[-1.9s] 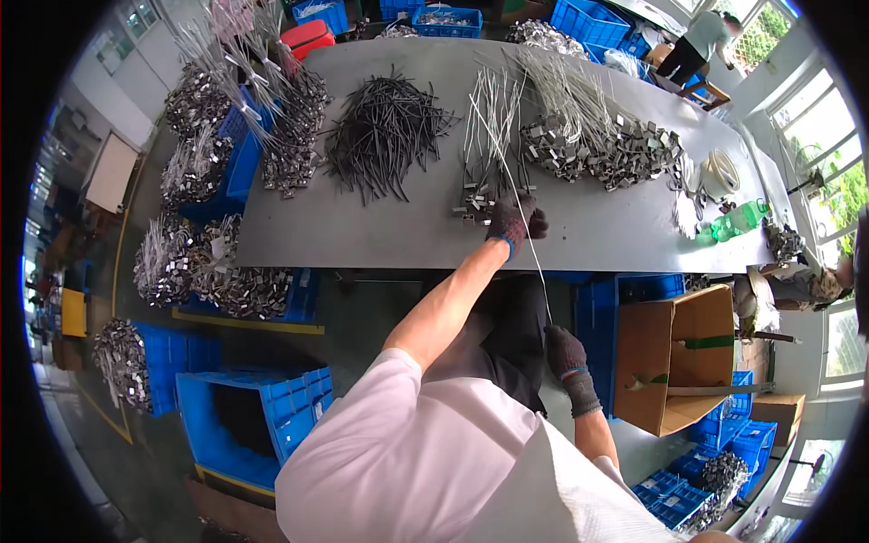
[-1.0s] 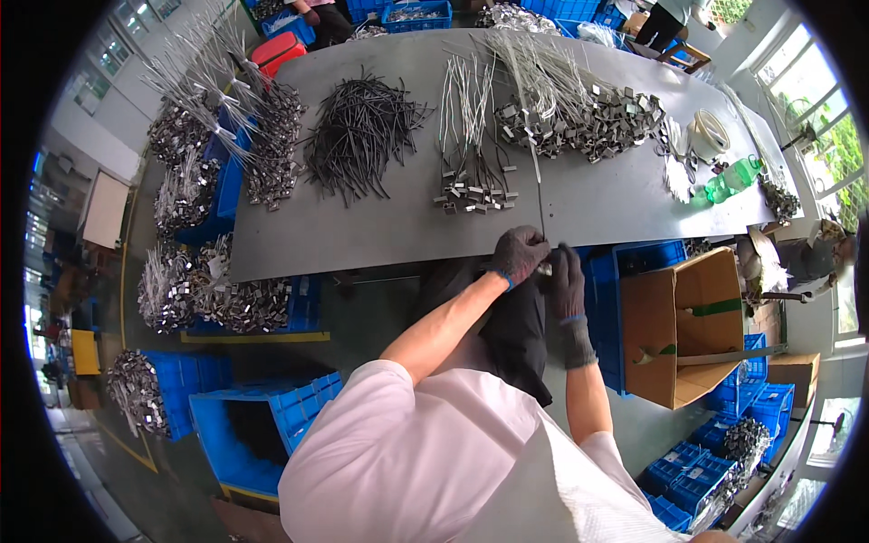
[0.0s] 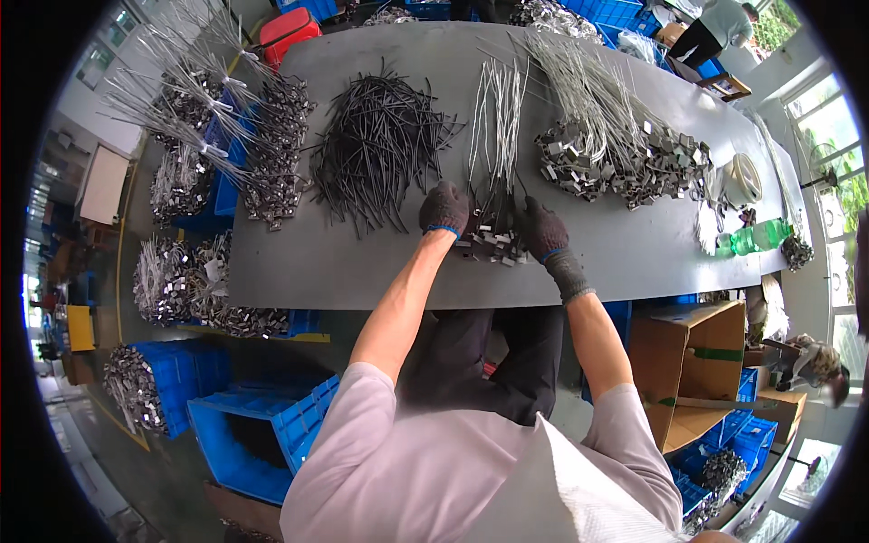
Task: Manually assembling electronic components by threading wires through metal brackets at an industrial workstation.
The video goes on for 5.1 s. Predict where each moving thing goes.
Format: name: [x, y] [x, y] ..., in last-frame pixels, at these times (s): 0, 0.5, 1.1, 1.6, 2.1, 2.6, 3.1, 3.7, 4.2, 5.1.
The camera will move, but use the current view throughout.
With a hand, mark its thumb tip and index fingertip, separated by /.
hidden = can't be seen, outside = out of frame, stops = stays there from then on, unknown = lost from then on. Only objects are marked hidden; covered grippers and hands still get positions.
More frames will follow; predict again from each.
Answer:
bundle of sleeved wires with metal brackets: [494, 179] [501, 184] [537, 259] [579, 252] [442, 162] [481, 183] [479, 182] [483, 170] [490, 220] [484, 250]
white tie strip: hidden hidden hidden hidden hidden [699, 213] [694, 218] [655, 232] [515, 195] [494, 234]
left hand: [463, 195]/[455, 194] [503, 213]/[492, 212] [536, 262]/[529, 264] [598, 193]/[611, 161] [440, 99]/[428, 97] [434, 117]/[448, 125] [431, 119]/[447, 126] [490, 126]/[485, 112] [523, 176]/[522, 169] [500, 210]/[495, 199]
right hand: [519, 213]/[529, 198] [495, 189]/[513, 191] [529, 283]/[537, 274] [545, 287]/[563, 252] [631, 263]/[637, 257] [688, 229]/[691, 229] [676, 239]/[678, 240] [622, 268]/[625, 268] [527, 208]/[528, 213] [508, 259]/[495, 255]

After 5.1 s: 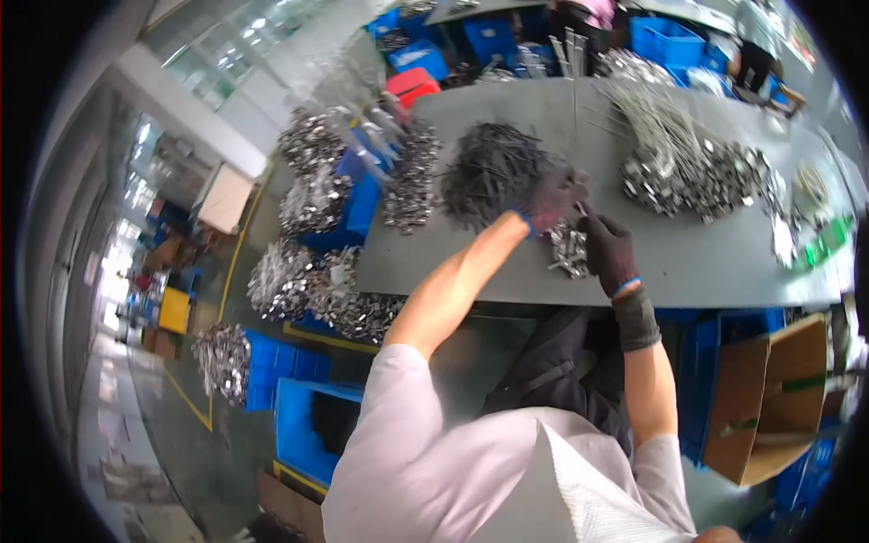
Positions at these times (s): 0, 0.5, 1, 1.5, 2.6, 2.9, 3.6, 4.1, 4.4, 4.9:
bundle of sleeved wires with metal brackets: [570, 204] [572, 201] [593, 202] [590, 199] [589, 198] [591, 209] [586, 206] [591, 212] [588, 219] [521, 203]
white tie strip: [581, 208] [581, 210] [602, 189] [593, 150] [591, 189] [594, 201] [586, 202] [586, 209] [550, 200] [461, 183]
left hand: [586, 196]/[583, 191] [558, 170]/[564, 178] [600, 171]/[603, 174] [588, 159]/[591, 168] [580, 158]/[583, 169] [597, 178]/[600, 181] [584, 195]/[578, 190] [578, 199]/[573, 210] [600, 184]/[592, 190] [431, 114]/[481, 128]
right hand: [592, 226]/[583, 226] [599, 226]/[595, 230] [639, 153]/[643, 135] [601, 178]/[593, 187] [617, 180]/[616, 174] [613, 183]/[606, 190] [595, 206]/[582, 199] [598, 208]/[601, 209] [590, 212]/[597, 206] [662, 297]/[659, 291]

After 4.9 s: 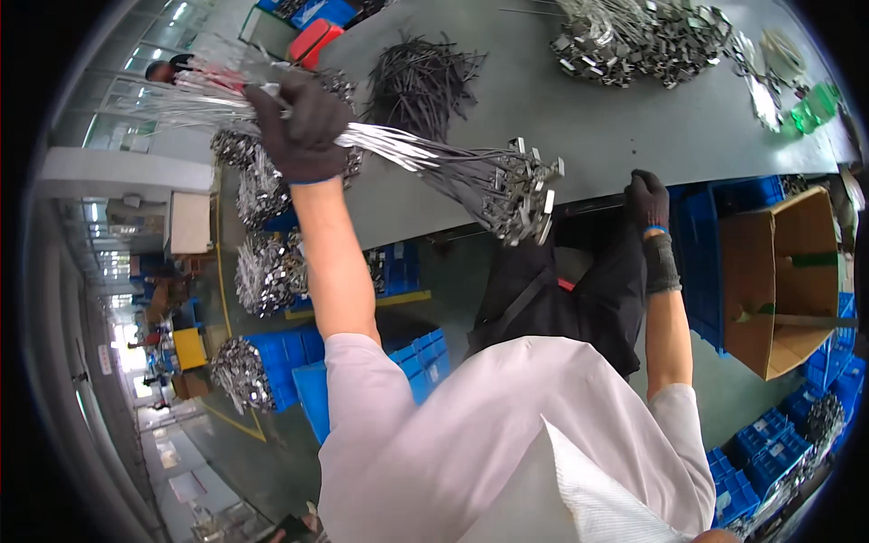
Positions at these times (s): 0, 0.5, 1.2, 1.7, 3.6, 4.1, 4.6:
bundle of sleeved wires with metal brackets: [373, 140] [268, 212] [287, 170] stops
white tie strip: [332, 137] [197, 200] hidden hidden [265, 158] stops
white wire with metal bracket: hidden hidden hidden hidden [669, 188] [642, 191] [625, 204]
black sleeve tube: hidden hidden hidden hidden [486, 148] [598, 117] [531, 60]
left hand: [250, 94]/[298, 79] [162, 180]/[199, 163] [266, 143]/[264, 155] [407, 172]/[400, 179] [489, 156]/[493, 157] [626, 144]/[627, 144] [575, 95]/[576, 99]
right hand: [635, 175]/[630, 170] [573, 146]/[568, 143] [568, 158]/[569, 150] [564, 162]/[567, 150] [672, 288]/[676, 288] [652, 303]/[650, 306] [649, 312]/[649, 312]

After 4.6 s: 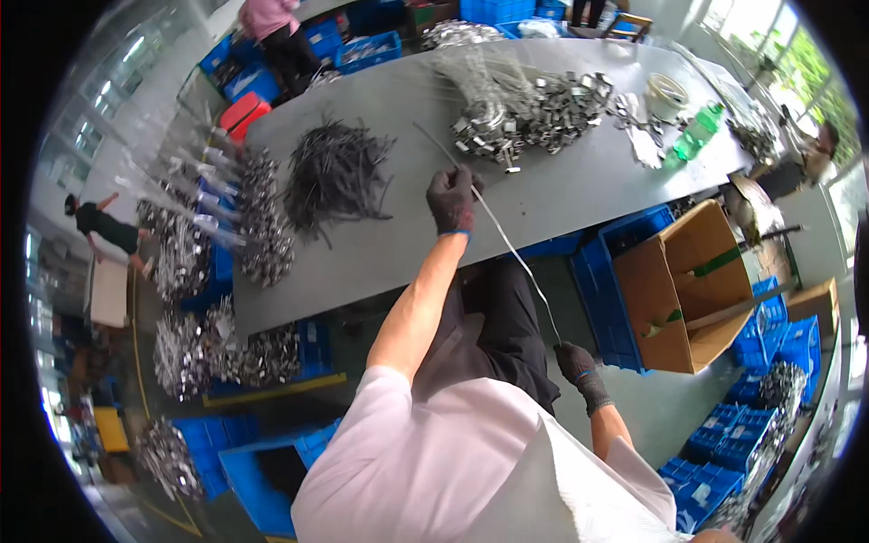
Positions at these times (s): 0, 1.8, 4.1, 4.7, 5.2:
white wire with metal bracket: [519, 258] [420, 146] stops
black sleeve tube: [434, 144] [431, 186] stops
white wire with metal bracket: hidden [535, 220] [425, 142] stops
black sleeve tube: hidden [372, 219] [429, 184] stops
white wire with metal bracket: hidden hidden hidden [521, 181] [534, 242]
black sleeve tube: hidden hidden hidden [353, 225] [414, 206]
left hand: [470, 170]/[471, 173] [379, 224]/[379, 229] [384, 216]/[377, 225] [388, 217]/[382, 218] [429, 213]/[429, 217]
right hand: [560, 351]/[561, 352] [560, 318]/[561, 316] [496, 154]/[491, 156] [553, 257]/[547, 252] [568, 347]/[566, 347]

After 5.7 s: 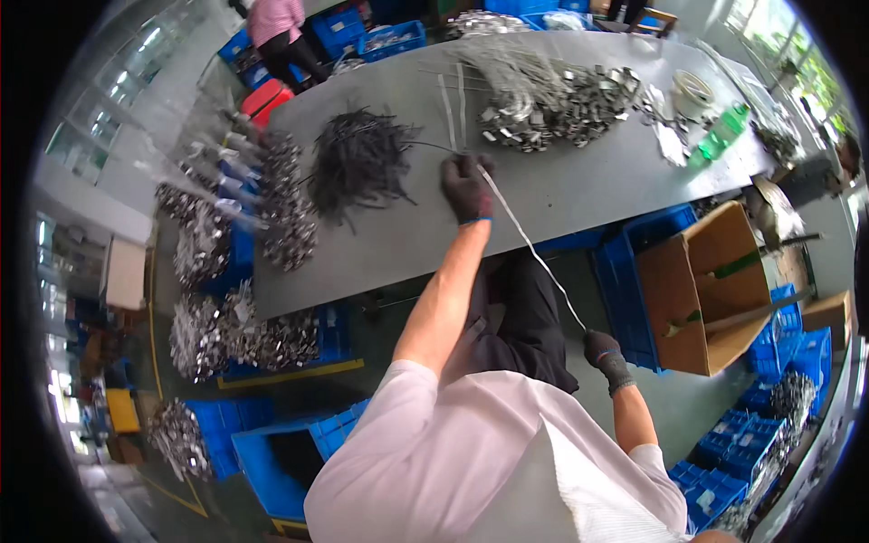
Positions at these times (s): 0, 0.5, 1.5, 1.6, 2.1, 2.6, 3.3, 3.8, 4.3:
white wire with metal bracket: [534, 251] [504, 154] [451, 123] stops
black sleeve tube: [432, 145] [516, 192] [454, 166] stops
white wire with metal bracket: hidden hidden [535, 140] [538, 146] [587, 262] [533, 244] [501, 144] [473, 138] [452, 141]
black sleeve tube: hidden hidden [367, 216] [366, 217] [425, 201] [427, 135] [521, 184] [492, 181] [464, 180]
left hand: [469, 155]/[472, 159] [529, 222]/[529, 221] [411, 205]/[403, 211] [409, 207]/[402, 213] [433, 207]/[433, 211] [468, 156]/[466, 154] [537, 205]/[542, 213] [504, 202]/[500, 207] [399, 191]/[393, 200]
right hand: [587, 340]/[586, 341] [543, 252]/[544, 238] [529, 164]/[534, 169] [538, 180]/[534, 182] [598, 378]/[600, 377] [583, 336]/[581, 334] [542, 225]/[539, 221] [509, 197]/[505, 200] [527, 128]/[536, 135]

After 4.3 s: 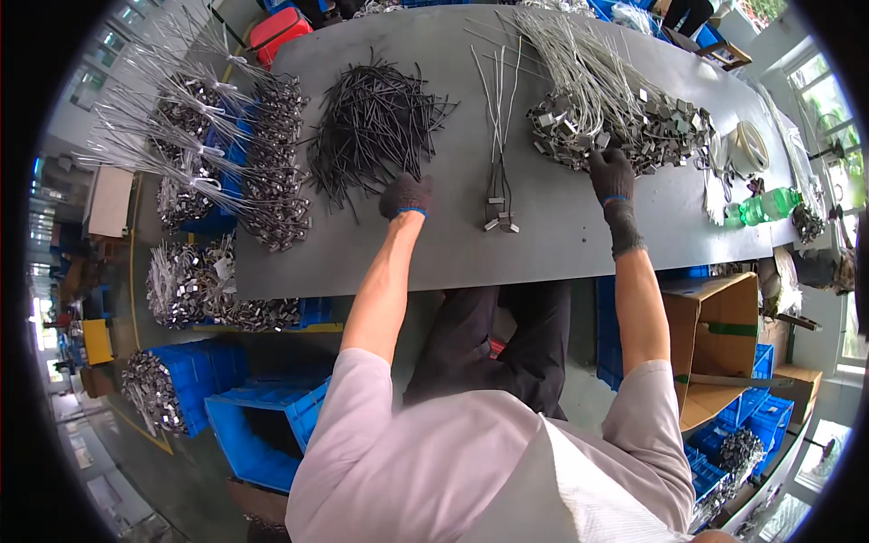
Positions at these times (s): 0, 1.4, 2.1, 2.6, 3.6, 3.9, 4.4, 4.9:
white wire with metal bracket: hidden [537, 244] [530, 163] [490, 134] [505, 142] [505, 142] hidden hidden
black sleeve tube: hidden [480, 158] [545, 228] [498, 180] [520, 197] [520, 197] hidden hidden
white wire with metal bracket: hidden hidden hidden hidden [615, 195] [598, 300] [562, 257] [559, 291]
black sleeve tube: hidden hidden hidden hidden [399, 191] [424, 198] [485, 165] [543, 184]
left hand: [424, 179]/[413, 186] [525, 191]/[524, 191] [562, 271]/[554, 273] [501, 214]/[500, 214] [410, 213]/[412, 219] [432, 212]/[434, 214] [536, 192]/[538, 191] [549, 203]/[547, 210]
right hand: [594, 150]/[599, 158] [581, 355]/[580, 351] [568, 274]/[573, 254] [531, 176]/[533, 173] [593, 256]/[589, 249] [589, 395]/[590, 394] [575, 367]/[576, 368] [577, 380]/[577, 379]

